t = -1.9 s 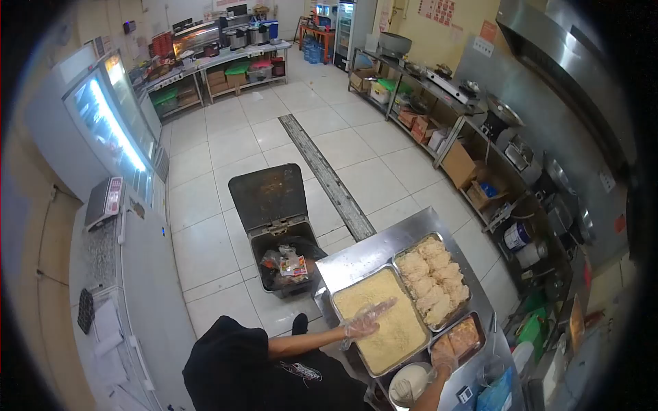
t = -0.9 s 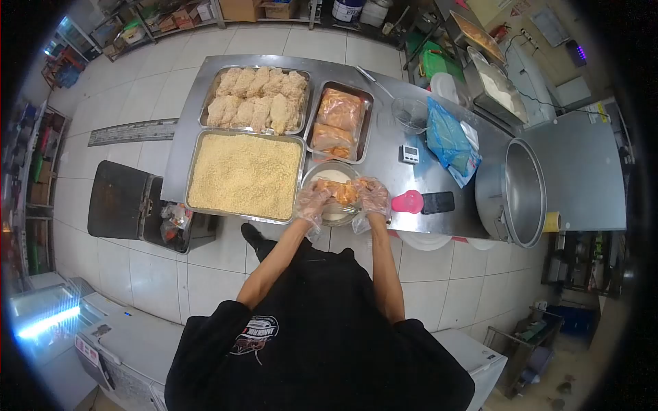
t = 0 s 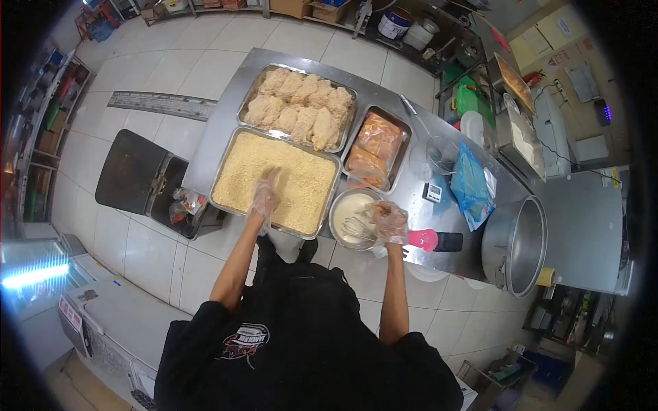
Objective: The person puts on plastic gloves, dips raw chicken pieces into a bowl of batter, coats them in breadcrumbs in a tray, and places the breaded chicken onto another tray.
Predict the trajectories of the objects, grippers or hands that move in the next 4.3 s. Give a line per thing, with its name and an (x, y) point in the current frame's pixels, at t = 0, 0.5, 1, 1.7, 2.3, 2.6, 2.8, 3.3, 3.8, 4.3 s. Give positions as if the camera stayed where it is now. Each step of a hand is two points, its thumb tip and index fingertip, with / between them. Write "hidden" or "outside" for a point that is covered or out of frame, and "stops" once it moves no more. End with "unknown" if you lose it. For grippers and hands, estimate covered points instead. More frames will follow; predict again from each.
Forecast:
chicken piece: (370, 216) (366, 219) (307, 185) (272, 182) (276, 180) (263, 175) (280, 183) stops
left hand: (276, 193)/(279, 171) (272, 198)/(280, 179) (242, 194)/(252, 179) (244, 191)/(257, 188) (251, 193)/(255, 171) (242, 191)/(245, 176) (258, 199)/(260, 191) (247, 189)/(255, 188) (262, 190)/(262, 164) (251, 204)/(251, 186)
right hand: (376, 211)/(378, 205) (375, 215)/(381, 209) (325, 182)/(332, 172) (276, 203)/(281, 198) (284, 180)/(302, 174) (269, 178)/(275, 164) (280, 209)/(289, 199) (272, 205)/(277, 202) (271, 179)/(291, 177) (279, 199)/(291, 191)

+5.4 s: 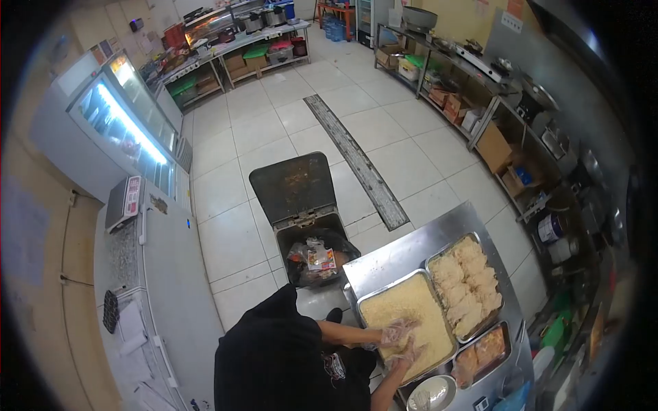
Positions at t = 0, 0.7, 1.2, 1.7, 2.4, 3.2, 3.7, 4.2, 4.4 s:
chicken piece: (404, 329) (401, 332) (402, 332) (410, 342) (408, 338) (408, 340) (457, 320) (467, 301) (464, 312)
left hand: (406, 344)/(420, 321) (391, 328)/(399, 316) (403, 341)/(412, 324) (413, 348)/(426, 343) (408, 344)/(423, 336) (394, 323)/(408, 301) (398, 309)/(410, 281) (456, 308)/(475, 296) (449, 323)/(469, 308)
right hand: (417, 339)/(422, 340) (400, 352)/(407, 348) (411, 358)/(413, 352) (419, 364)/(425, 362) (421, 360)/(425, 361) (411, 335)/(417, 339) (463, 321)/(464, 325) (442, 356)/(445, 357) (463, 377)/(463, 379)

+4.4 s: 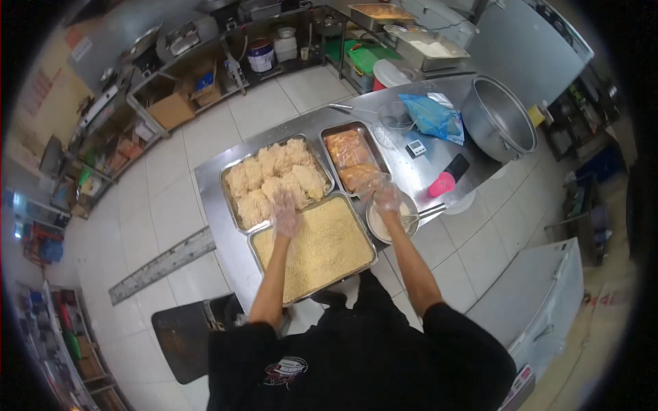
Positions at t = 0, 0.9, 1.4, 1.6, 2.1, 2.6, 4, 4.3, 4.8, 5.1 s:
chicken piece: hidden hidden hidden hidden hidden (382, 180) (388, 178) (399, 192) (393, 209) (391, 212)
left hand: (299, 215)/(286, 191) (397, 245)/(382, 215) (389, 263)/(367, 258) (389, 270)/(360, 265) (389, 252)/(367, 242) (405, 211)/(381, 194) (388, 180)/(382, 174) (399, 195)/(388, 188) (386, 215)/(382, 214) (366, 238)/(364, 228)
right hand: (370, 189)/(373, 186) (370, 173)/(373, 171) (364, 186)/(364, 181) (366, 186)/(365, 179) (376, 177)/(375, 172) (391, 164)/(390, 163) (391, 174)/(388, 165) (401, 181)/(400, 177) (395, 199)/(396, 198) (390, 206)/(392, 206)

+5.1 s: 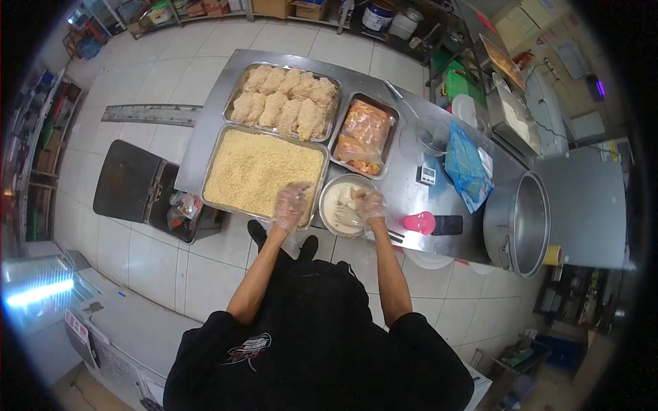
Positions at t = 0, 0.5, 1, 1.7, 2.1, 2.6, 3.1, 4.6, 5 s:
chicken piece: (354, 202) (358, 197) (352, 200) (254, 165) (254, 165) (262, 173) (260, 168) (253, 170) (259, 178)
left hand: (302, 195)/(308, 186) (255, 169)/(263, 151) (262, 196)/(267, 174) (219, 182)/(232, 175) (239, 190)/(242, 174) (255, 192)/(253, 168) (240, 197)/(243, 181) (236, 185)/(237, 172) (244, 203)/(245, 196)
right hand: (357, 196)/(359, 198) (368, 194)/(371, 191) (368, 200)/(375, 199) (287, 184)/(290, 182) (269, 197)/(274, 192) (263, 170)/(281, 163) (269, 190)/(277, 181) (262, 189)/(271, 179) (266, 195)/(273, 189)

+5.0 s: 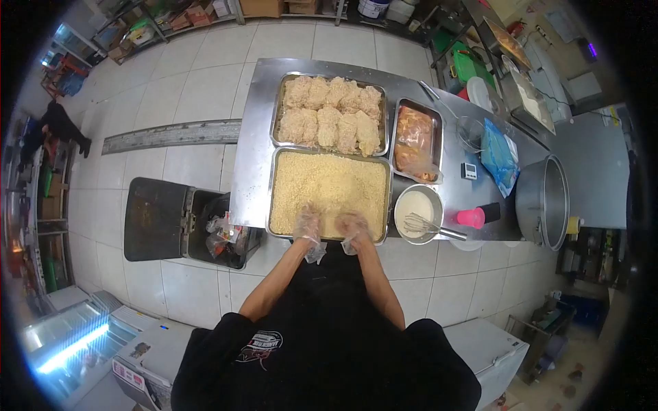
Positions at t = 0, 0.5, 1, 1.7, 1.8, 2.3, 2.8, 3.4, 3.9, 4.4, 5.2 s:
chicken piece: (332, 202) (342, 199) (343, 198) (371, 192) (366, 179) (309, 131) (309, 120) stops
chicken piece: hidden hidden hidden hidden hidden hidden hidden (414, 162) (429, 173) (433, 203) (424, 206)
left hand: (312, 227)/(310, 219) (351, 207)/(358, 187) (325, 207)/(328, 185) (284, 208)/(270, 177) (280, 207)/(265, 175) (275, 185)/(260, 148) (327, 126)/(320, 105) (348, 198)/(337, 178) (437, 212)/(436, 190) (428, 205)/(423, 198) (354, 203)/(354, 188)
right hand: (344, 219)/(347, 211) (374, 206)/(378, 202) (347, 193)/(362, 189) (360, 186)/(372, 178) (357, 169)/(369, 165) (301, 146)/(314, 148) (415, 183)/(419, 180) (419, 163)/(429, 161) (440, 177)/(442, 170) (447, 197)/(449, 195) (427, 204)/(431, 200)

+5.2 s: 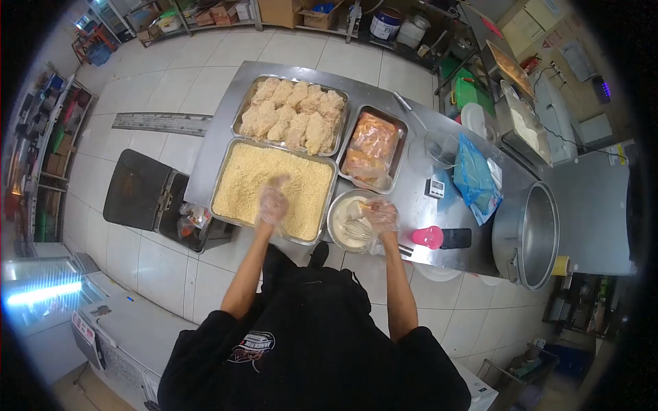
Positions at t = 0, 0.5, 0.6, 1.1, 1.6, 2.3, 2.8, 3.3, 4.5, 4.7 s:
chicken piece: (361, 211) (362, 217) (355, 217) (307, 187) (268, 182) (269, 188) (273, 187) (272, 191) (265, 190) (250, 184)
left hand: (280, 193)/(283, 178) (260, 202)/(269, 183) (264, 210)/(272, 189) (241, 207)/(242, 185) (244, 198)/(252, 194) (259, 204)/(262, 185) (247, 205)/(252, 189) (250, 199)/(251, 185) (253, 210)/(256, 196) (254, 197)/(256, 171)
right hand: (362, 208)/(368, 204) (372, 213)/(378, 210) (370, 213)/(376, 211) (316, 182)/(322, 182) (274, 211)/(279, 207) (262, 182)/(286, 176) (279, 212)/(287, 203) (278, 203)/(290, 198) (267, 204)/(277, 199) (286, 213)/(294, 204)

